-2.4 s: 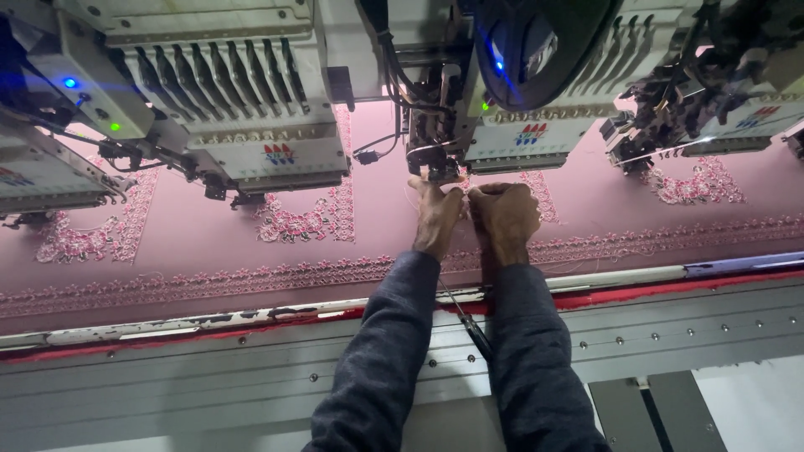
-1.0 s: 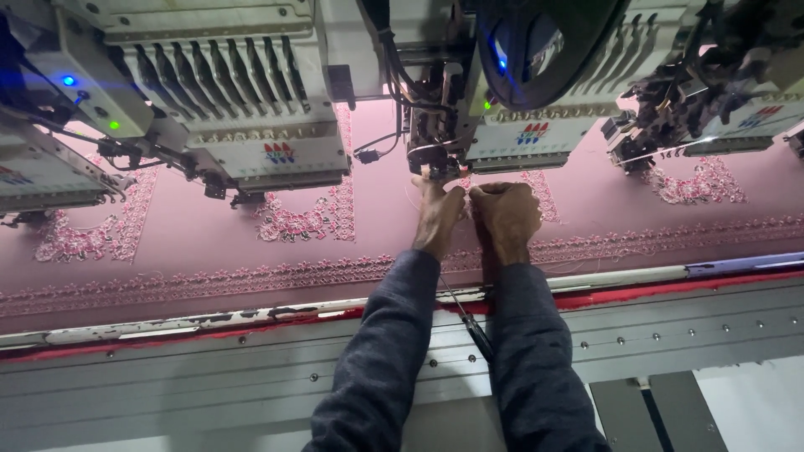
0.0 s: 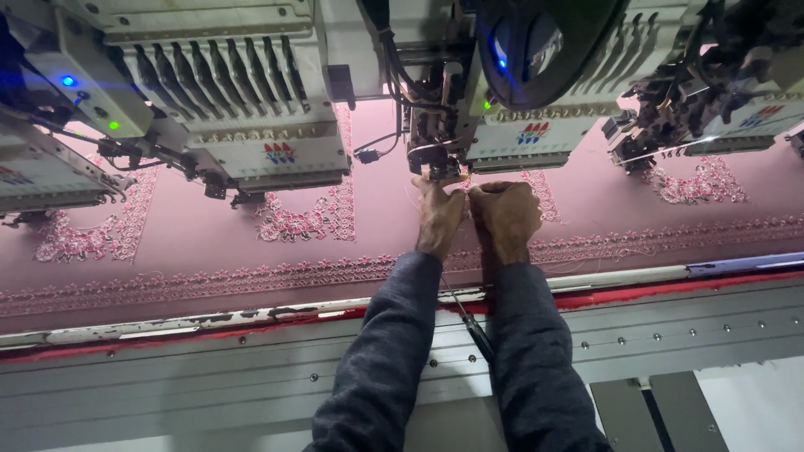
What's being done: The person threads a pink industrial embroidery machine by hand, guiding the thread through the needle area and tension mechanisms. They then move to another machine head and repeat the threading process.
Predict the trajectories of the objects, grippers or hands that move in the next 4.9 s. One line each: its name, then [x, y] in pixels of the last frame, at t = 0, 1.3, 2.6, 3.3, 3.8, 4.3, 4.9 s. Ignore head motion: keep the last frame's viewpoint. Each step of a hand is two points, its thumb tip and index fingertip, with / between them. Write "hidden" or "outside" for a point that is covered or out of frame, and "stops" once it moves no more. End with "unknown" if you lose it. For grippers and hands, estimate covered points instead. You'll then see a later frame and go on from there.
left hand: [463, 197]/[439, 179] [464, 196]/[423, 174] [453, 192]/[431, 178] [464, 186]/[415, 178] [466, 185]/[406, 176] [460, 183]/[409, 176] [455, 180]/[415, 174]

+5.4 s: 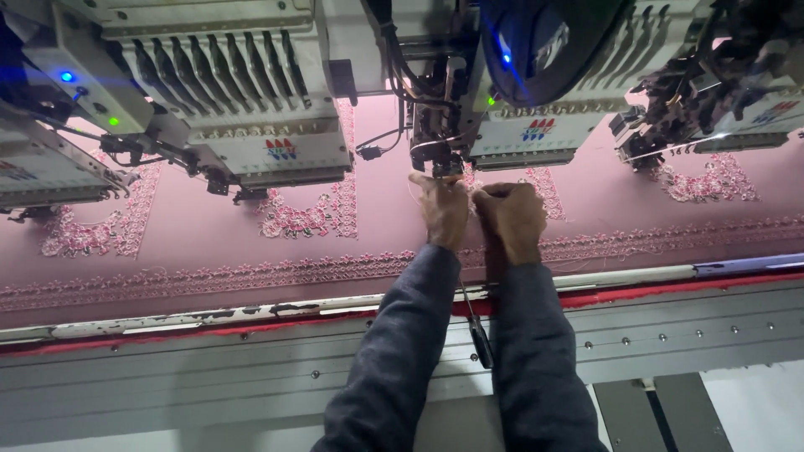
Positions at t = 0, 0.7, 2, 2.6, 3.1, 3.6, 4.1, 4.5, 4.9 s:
thin pale pink thread: [471, 191] [456, 221] stops
left hand: [463, 186]/[423, 172] [483, 198]/[480, 194] [471, 198]/[470, 192] [452, 186]/[456, 200] [452, 187]/[455, 191] [462, 195]/[469, 196] [482, 207]/[478, 195] [472, 203]/[470, 196] [460, 197]/[459, 196]
right hand: [473, 195]/[483, 190] [456, 225]/[455, 218] [467, 210]/[466, 192] [464, 204]/[465, 194] [466, 199]/[471, 195] [458, 221]/[454, 215] [479, 197]/[489, 164] [467, 219]/[465, 198] [466, 207]/[468, 195]

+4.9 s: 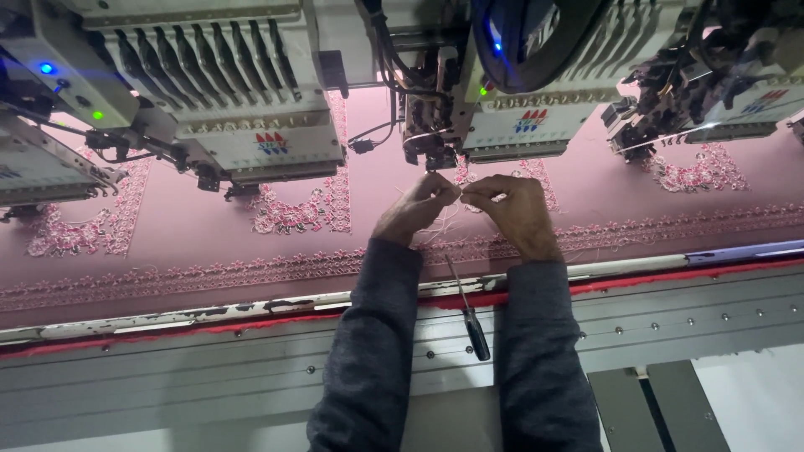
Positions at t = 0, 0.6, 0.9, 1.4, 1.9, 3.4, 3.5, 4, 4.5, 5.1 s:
thin pale pink thread: [447, 218] [445, 219] [446, 218] [449, 218] [449, 218] [467, 221] [466, 225] [460, 231] [463, 236] [472, 229]
left hand: [454, 191]/[454, 191] [433, 172]/[439, 196] [430, 169]/[437, 194] [435, 184]/[436, 187] [434, 184]/[436, 186] [467, 219]/[473, 219] [468, 222]/[481, 223] [448, 205]/[472, 200] [453, 213]/[453, 205] [483, 211]/[473, 205]
right hand: [460, 201]/[463, 189] [464, 199]/[466, 194] [468, 195]/[472, 193] [472, 185]/[479, 182] [474, 183]/[478, 180] [495, 180]/[481, 172] [482, 187]/[471, 178] [488, 188]/[481, 177] [484, 185]/[480, 176] [487, 182]/[482, 170]

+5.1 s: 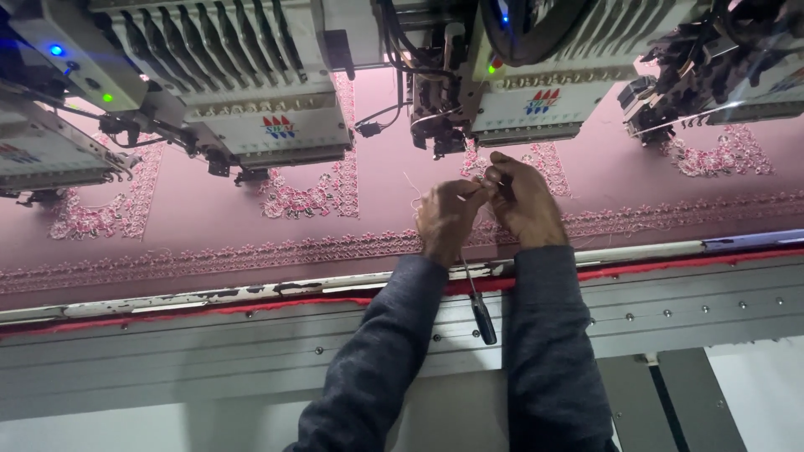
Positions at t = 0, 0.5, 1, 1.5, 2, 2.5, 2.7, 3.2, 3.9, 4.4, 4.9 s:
thin pale pink thread: [480, 213] [477, 210] [469, 210] [475, 210] [476, 208] [475, 205] [480, 208] [478, 207] [481, 207] [493, 203] [490, 208]
left hand: [491, 195]/[481, 189] [464, 187]/[470, 189] [457, 176]/[459, 179] [458, 175]/[463, 173] [456, 176]/[458, 177] [464, 174]/[467, 173] [466, 179]/[470, 177] [466, 183]/[470, 178] [471, 174]/[475, 173] [489, 182]/[490, 176] [474, 190]/[477, 188]
right hand: [496, 166]/[491, 154] [519, 164]/[494, 163] [467, 183]/[467, 176] [485, 177]/[483, 168] [508, 162]/[510, 157] [487, 173]/[496, 169] [492, 173]/[493, 177] [496, 170]/[500, 163] [486, 180]/[495, 183] [513, 174]/[515, 171] [522, 169]/[505, 169]

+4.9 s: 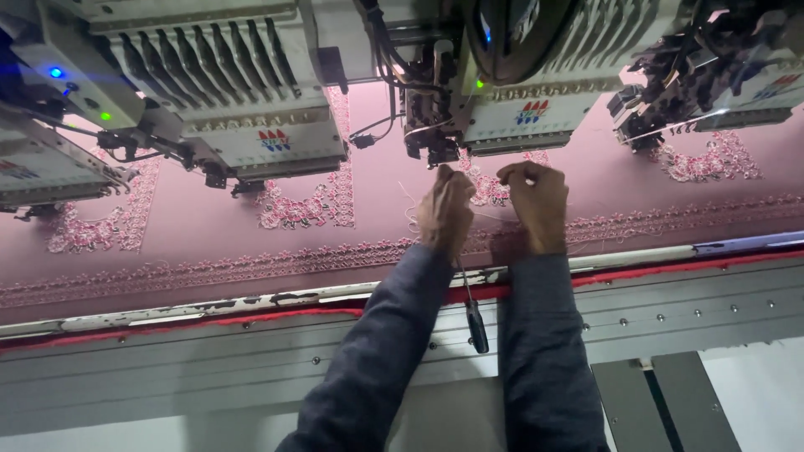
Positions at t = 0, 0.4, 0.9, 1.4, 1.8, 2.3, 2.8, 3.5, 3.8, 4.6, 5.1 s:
thin pale pink thread: [485, 215] [465, 217] stops
left hand: [469, 197]/[472, 195] [454, 194]/[458, 194] [447, 187]/[452, 189] [442, 180]/[445, 185] [471, 181]/[467, 175] [457, 177]/[456, 181] [445, 169]/[449, 178] [448, 176]/[451, 181] stops
right hand: [515, 176]/[499, 177] [482, 188]/[456, 176] [465, 192]/[461, 185] [465, 188]/[468, 180] [462, 192]/[462, 184] [460, 195]/[464, 186] [464, 194]/[468, 185] [478, 179]/[486, 172] stops

